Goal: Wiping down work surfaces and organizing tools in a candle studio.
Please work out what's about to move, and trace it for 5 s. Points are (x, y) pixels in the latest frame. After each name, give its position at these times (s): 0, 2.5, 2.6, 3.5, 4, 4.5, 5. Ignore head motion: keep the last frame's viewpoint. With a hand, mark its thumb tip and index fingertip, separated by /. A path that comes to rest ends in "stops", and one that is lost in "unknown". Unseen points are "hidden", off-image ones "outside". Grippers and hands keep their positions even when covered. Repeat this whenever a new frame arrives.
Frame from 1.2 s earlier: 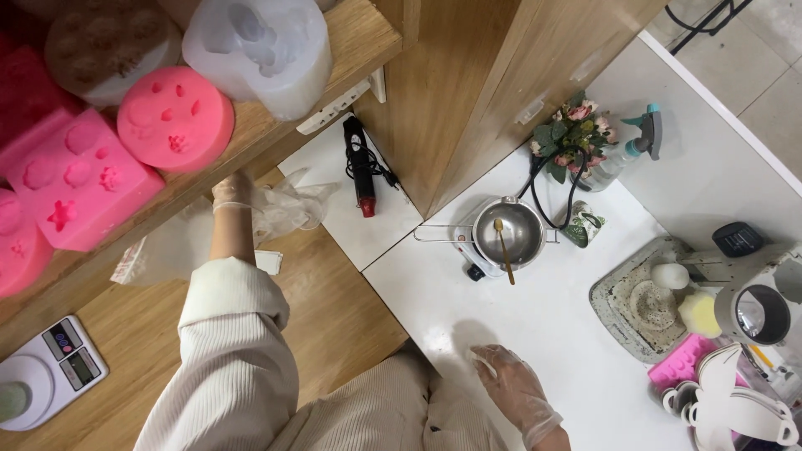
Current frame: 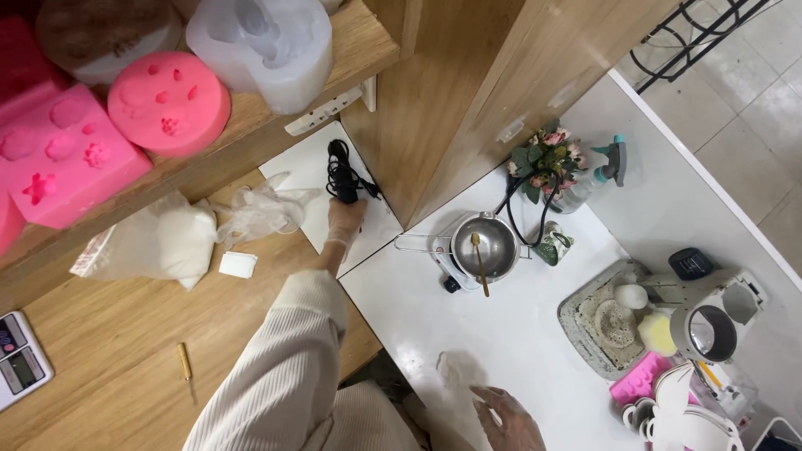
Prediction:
black heat gun with red nozzle: (342, 178) (243, 420) (256, 394) (294, 331) stops
left hand: (365, 203)/(356, 208) (224, 390)/(241, 378) (235, 373)/(253, 360) (265, 128)/(306, 123) (261, 121)/(284, 120) (291, 129)/(306, 125) (256, 106)/(284, 104)
right hand: (480, 404)/(473, 387) outside outside (312, 142)/(304, 155) (302, 132)/(301, 155) (314, 128)/(312, 137) (511, 253)/(504, 243)

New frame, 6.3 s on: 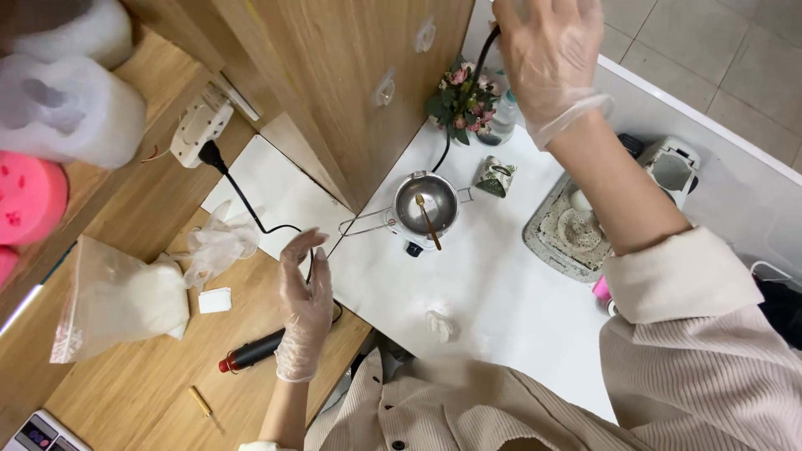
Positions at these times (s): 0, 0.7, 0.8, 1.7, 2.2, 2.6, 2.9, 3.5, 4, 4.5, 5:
thick black power cord with plug: (482, 56) (530, 50) (582, 41) (304, 171) (242, 141) (248, 135) (242, 132) (246, 146) (248, 140) (256, 149) (258, 157)
steel melting pot with spoon: (425, 204) (425, 204) (415, 205) (423, 224) stops
left hand: (318, 253)/(314, 238) (391, 231)/(376, 221) (381, 223)/(369, 218) (407, 326)/(412, 320) (168, 216)/(194, 205) (174, 145)/(202, 127) (176, 143)/(198, 128) (195, 146)/(210, 137) (196, 143)/(205, 134) (259, 143)/(268, 143) (243, 147)/(271, 151)
right hand: (504, 31)/(504, 27) (555, 22)/outside outside (279, 200)/(266, 214) (241, 145)/(253, 168) (248, 138)/(255, 163) (240, 135)/(251, 163) (233, 134)/(246, 159) (224, 131)/(234, 140) (238, 145)/(250, 140) (261, 209)/(266, 187)

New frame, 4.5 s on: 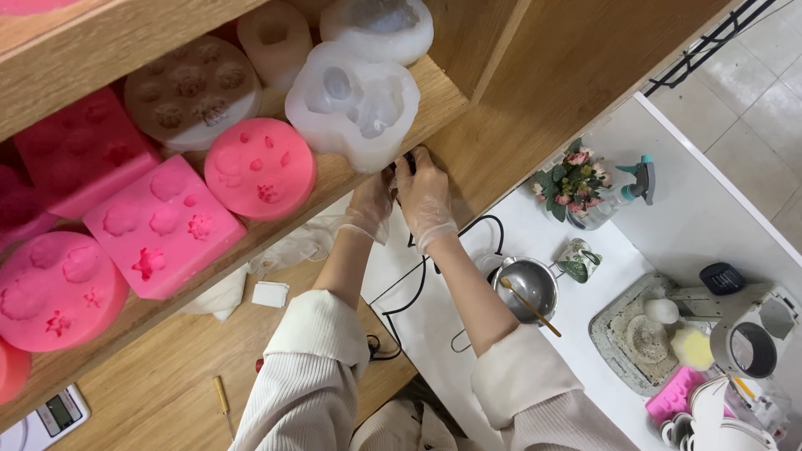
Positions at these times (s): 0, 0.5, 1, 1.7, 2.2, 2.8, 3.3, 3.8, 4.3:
plastic bag of white wax: (218, 297) (218, 297) (218, 297) (218, 297) (207, 298) outside outside outside outside
crumpled clear disposable gloves: (296, 244) (296, 244) (296, 244) (296, 244) (296, 244) (296, 244) (296, 244) (292, 233) (255, 261)
thick black power cord with plug: (409, 165) (420, 181) stops
left hand: (384, 152)/(390, 154) (374, 154)/(389, 162) (318, 388)/(345, 377) outside outside outside outside outside outside
right hand: (399, 159)/(407, 155) (431, 236)/(441, 215) (432, 374)/(426, 363) (252, 262)/(250, 239) (198, 259)/(193, 244) outside outside (306, 245)/(313, 200) (265, 266)/(257, 249)

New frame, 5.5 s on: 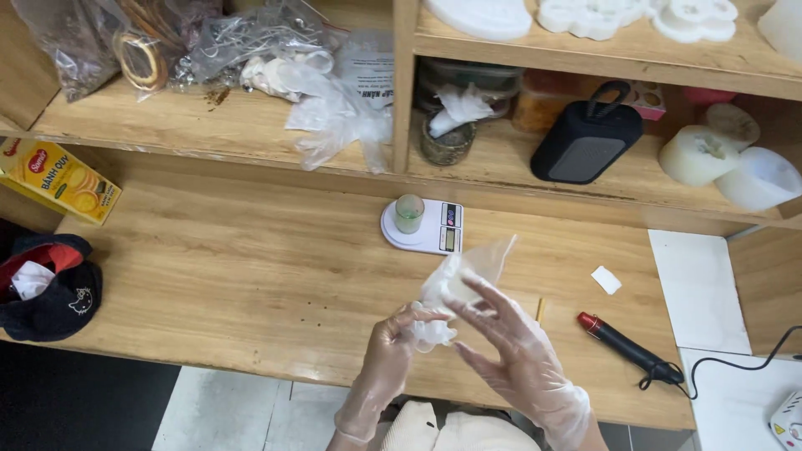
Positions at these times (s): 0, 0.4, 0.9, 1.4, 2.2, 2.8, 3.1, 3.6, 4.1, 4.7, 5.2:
crumpled clear disposable gloves: (435, 313) (379, 306) (220, 206) (203, 91) hidden hidden hidden hidden hidden hidden hidden
wooden-handled awl: (539, 309) (539, 309) (539, 309) (539, 309) (548, 314) (555, 318) (646, 360) outside outside hidden hidden
left hand: (422, 328)/(438, 315) (386, 331)/(376, 284) (227, 242)/(215, 218) (218, 118)/(226, 97) (318, 283)/(321, 264) (505, 374)/(515, 353) (591, 402)/(610, 386) (690, 443)/(713, 439) outside outside (659, 309)/(656, 301)
right hand: (460, 348)/(455, 302) (401, 349)/(392, 332) (401, 343)/(394, 306) (420, 349)/(417, 317) (531, 308)/(537, 317) (548, 329)/(545, 329) (660, 384)/(645, 393) outside outside outside outside

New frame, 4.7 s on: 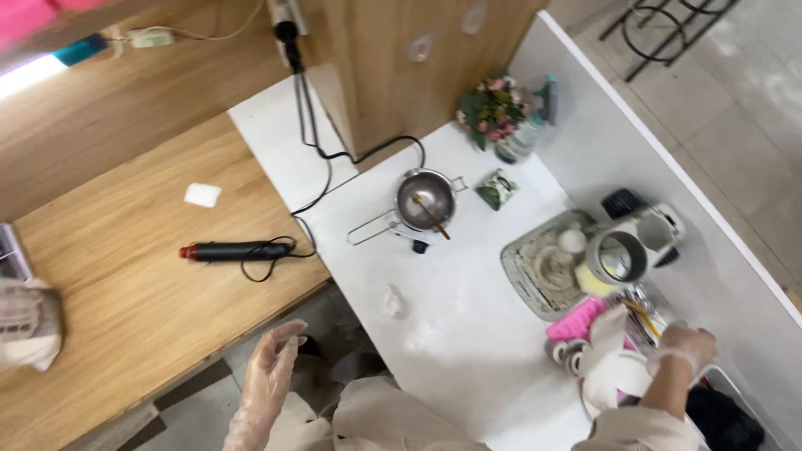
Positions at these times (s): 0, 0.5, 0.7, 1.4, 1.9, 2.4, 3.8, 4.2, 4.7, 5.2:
black heat gun with red nozzle: (234, 252) (234, 252) (234, 252) (234, 252) (234, 252) (234, 252) (234, 252) (262, 245) (261, 276) (447, 311)
plastic bag of white wax: (28, 323) (28, 323) (28, 323) (28, 323) (28, 323) (5, 306) hidden hidden hidden hidden
folded white tissue: (202, 194) (202, 194) (227, 205) (230, 291) (168, 386) (153, 361) (234, 378) (341, 352) (491, 343) (509, 338)
left hand: (290, 341)/(296, 326) (197, 224)/(201, 215) (210, 209)/(210, 190) (208, 303)/(220, 294) (132, 410)/(143, 397) outside unknown
right hand: (673, 324)/(677, 337) (610, 345)/(618, 345) (566, 375)/(578, 371) (200, 334)/(226, 294) (157, 381)/(158, 379) (130, 356)/(137, 343) (224, 381)/(241, 366) (334, 350)/(352, 345) (488, 337)/(501, 345) (501, 339)/(521, 337)

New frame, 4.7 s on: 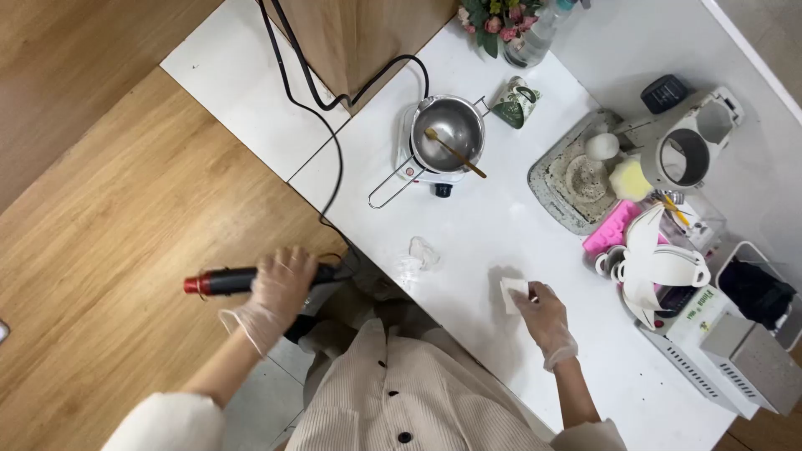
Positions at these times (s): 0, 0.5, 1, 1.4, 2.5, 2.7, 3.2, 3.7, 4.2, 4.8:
black heat gun with red nozzle: (257, 278) (460, 270) (494, 230) stops
folded white tissue: (514, 294) (537, 293) (304, 254) (327, 245) (253, 342) (285, 257) (237, 289) (258, 370) (388, 386) (585, 392)
left hand: (294, 286)/(308, 247) (470, 246)/(434, 236) (408, 283)/(416, 282) (260, 313)/(317, 301) (219, 351)/(275, 321) (213, 362)/(288, 331) (198, 373)/(275, 342) (220, 338)/(285, 326) (369, 335)/(405, 344) (552, 352)/(576, 349)
right hand: (511, 291)/(523, 294) (530, 296)/(548, 289) (327, 261)/(309, 252) (339, 256)/(322, 240) (285, 337)/(251, 329) (311, 273)/(285, 253) (259, 297)/(228, 297) (267, 374)/(248, 366) (394, 393)/(380, 376) (598, 402)/(581, 382)

